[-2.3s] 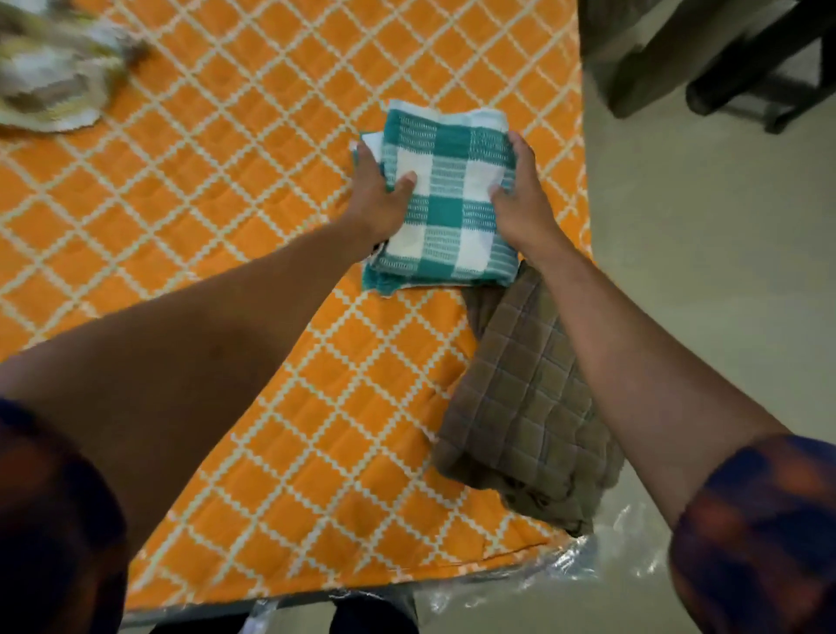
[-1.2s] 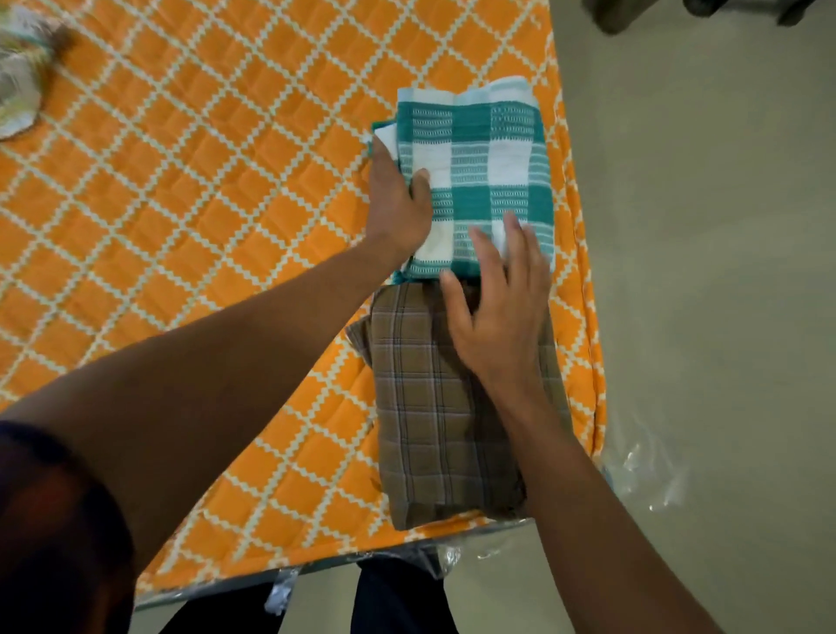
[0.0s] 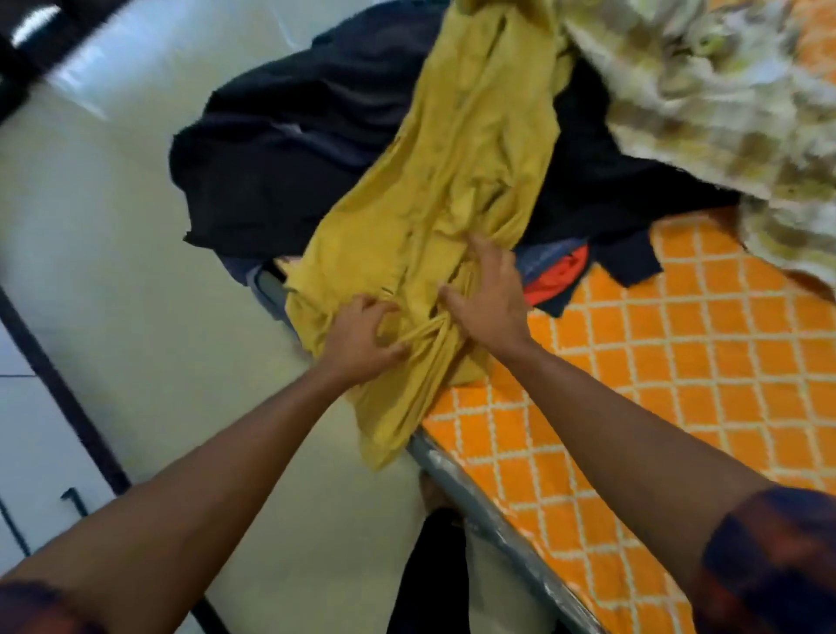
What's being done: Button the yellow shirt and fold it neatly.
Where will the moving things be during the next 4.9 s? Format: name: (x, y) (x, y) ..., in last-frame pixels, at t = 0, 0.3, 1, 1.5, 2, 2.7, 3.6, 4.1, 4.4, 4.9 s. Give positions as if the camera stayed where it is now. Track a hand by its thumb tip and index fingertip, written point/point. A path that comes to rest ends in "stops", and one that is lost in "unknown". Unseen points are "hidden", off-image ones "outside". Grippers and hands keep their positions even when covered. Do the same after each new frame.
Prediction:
yellow button-up shirt: (438, 222) (429, 216) (475, 301) (482, 289) (521, 285) (498, 327) outside outside hidden hidden
left hand: (411, 344)/(391, 309) (406, 306)/(383, 273) (454, 570)/(456, 580) (472, 275)/(460, 245) (558, 133)/(564, 91) (442, 226)/(455, 183) outside outside unknown
right hand: (442, 287)/(472, 239) (473, 262)/(488, 236) (634, 526)/(598, 478) (584, 267)/(622, 276) (688, 258)/(689, 268) (641, 257)/(643, 247) outside outside unknown

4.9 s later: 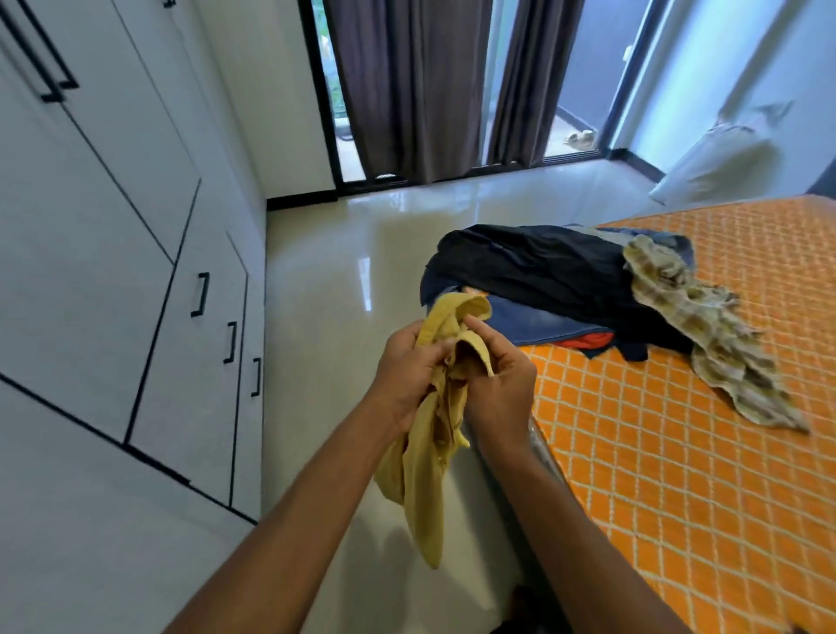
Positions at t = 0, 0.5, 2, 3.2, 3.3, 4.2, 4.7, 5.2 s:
yellow button-up shirt: (431, 418) (641, 394) (667, 389) (666, 425) (668, 424) (684, 428) (673, 457) (677, 442)
left hand: (452, 338)/(458, 336) (711, 270)/(714, 283) (582, 423)/(576, 421) (601, 418)/(615, 422) (612, 428)/(626, 433) (685, 458)/(706, 463) (651, 518)/(654, 520) (607, 474)/(602, 476)
right hand: (462, 345)/(466, 317) (737, 325)/(775, 287) outside (674, 510)/(690, 511) (624, 488)/(646, 494) (735, 589)/(739, 583) outside (647, 438)/(654, 446)

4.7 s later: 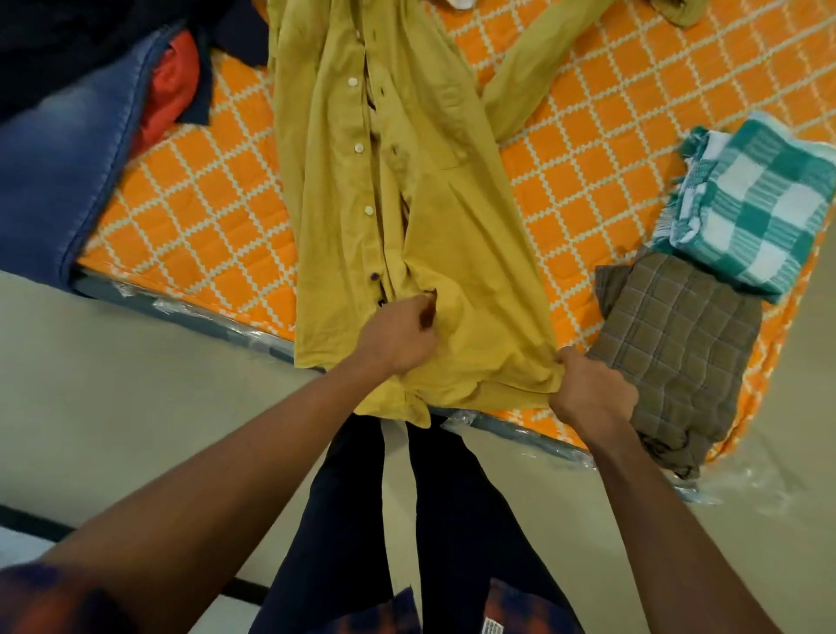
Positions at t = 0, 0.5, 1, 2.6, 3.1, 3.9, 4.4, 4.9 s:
yellow button-up shirt: (405, 203) (392, 185) (378, 174) (351, 178) (358, 172) (328, 189) (310, 205) (328, 187)
left hand: (430, 330)/(436, 316) (358, 314)/(354, 328) (343, 248)/(337, 248) (196, 207)/(181, 212) (122, 136)/(125, 147) (233, 321)/(198, 303) (210, 294)/(190, 254) (277, 200)/(273, 184)
right hand: (564, 392)/(557, 355) (356, 222)/(376, 212) (413, 188)/(408, 199) (312, 254)/(299, 260) (377, 221)/(365, 216) (333, 335)/(323, 330) (370, 342)/(348, 336) (353, 280)/(356, 264)

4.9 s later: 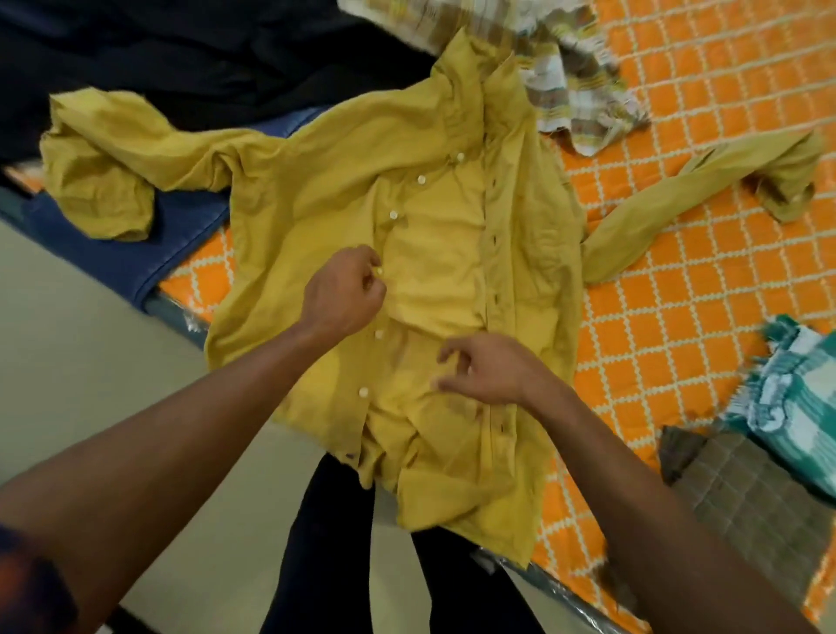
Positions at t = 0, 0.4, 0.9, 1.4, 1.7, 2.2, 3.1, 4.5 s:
yellow button-up shirt: (431, 281) (429, 282) (429, 223) (421, 211) (417, 215) (420, 241) (422, 259) (426, 277)
left hand: (378, 277)/(376, 261) (449, 131)/(434, 71) outside (445, 59)/outside (423, 336)/(432, 322) (435, 377)/(427, 388) (419, 376)/(432, 364) (427, 441)/(421, 437)
right hand: (432, 380)/(435, 361) (492, 126)/(533, 92) outside/(563, 13) (533, 111)/(551, 90) (538, 335)/(543, 336) (521, 440)/(519, 418) (533, 463)/(552, 441) (539, 489)/(568, 466)

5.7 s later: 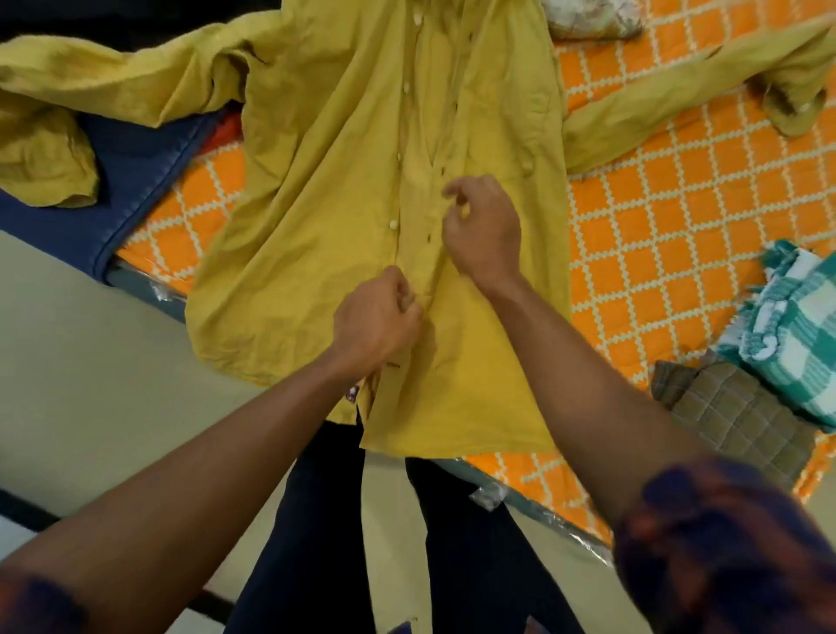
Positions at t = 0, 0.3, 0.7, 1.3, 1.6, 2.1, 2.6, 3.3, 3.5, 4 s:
yellow button-up shirt: (398, 209) (408, 204) (402, 189) (402, 206) (407, 182) (410, 178) (400, 193) (392, 236) stops
left hand: (414, 298)/(406, 292) (440, 171)/(425, 161) (423, 153)/(416, 149) outside outside (425, 6)/outside (360, 323)/(360, 317) (349, 412)/(349, 387) (344, 389)/(350, 379) (355, 341)/(361, 343)
right hand: (457, 219)/(447, 196) (448, 69)/(478, 62) outside/(471, 18) (461, 13)/(465, 6) outside outside (396, 297)/(401, 277) (376, 417)/(378, 391) (371, 396)/(385, 391) (387, 358)/(383, 361)

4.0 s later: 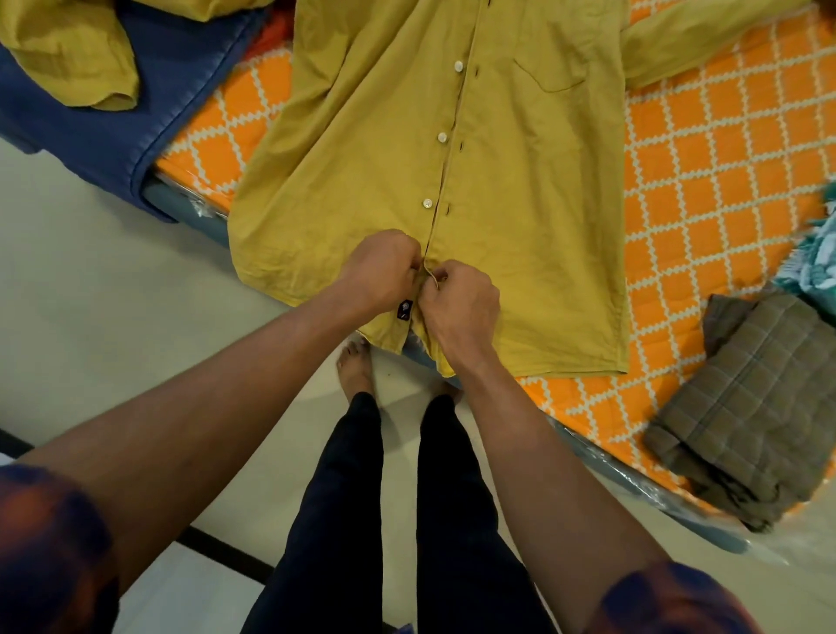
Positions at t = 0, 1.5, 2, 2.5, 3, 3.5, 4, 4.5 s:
right hand: (437, 281)/(431, 286) (423, 277)/(417, 278) (420, 283)/(421, 279) (418, 281)/(418, 281) (422, 279)/(422, 277) (416, 279)/(419, 276) (418, 280)/(416, 275) (417, 261)/(414, 281)

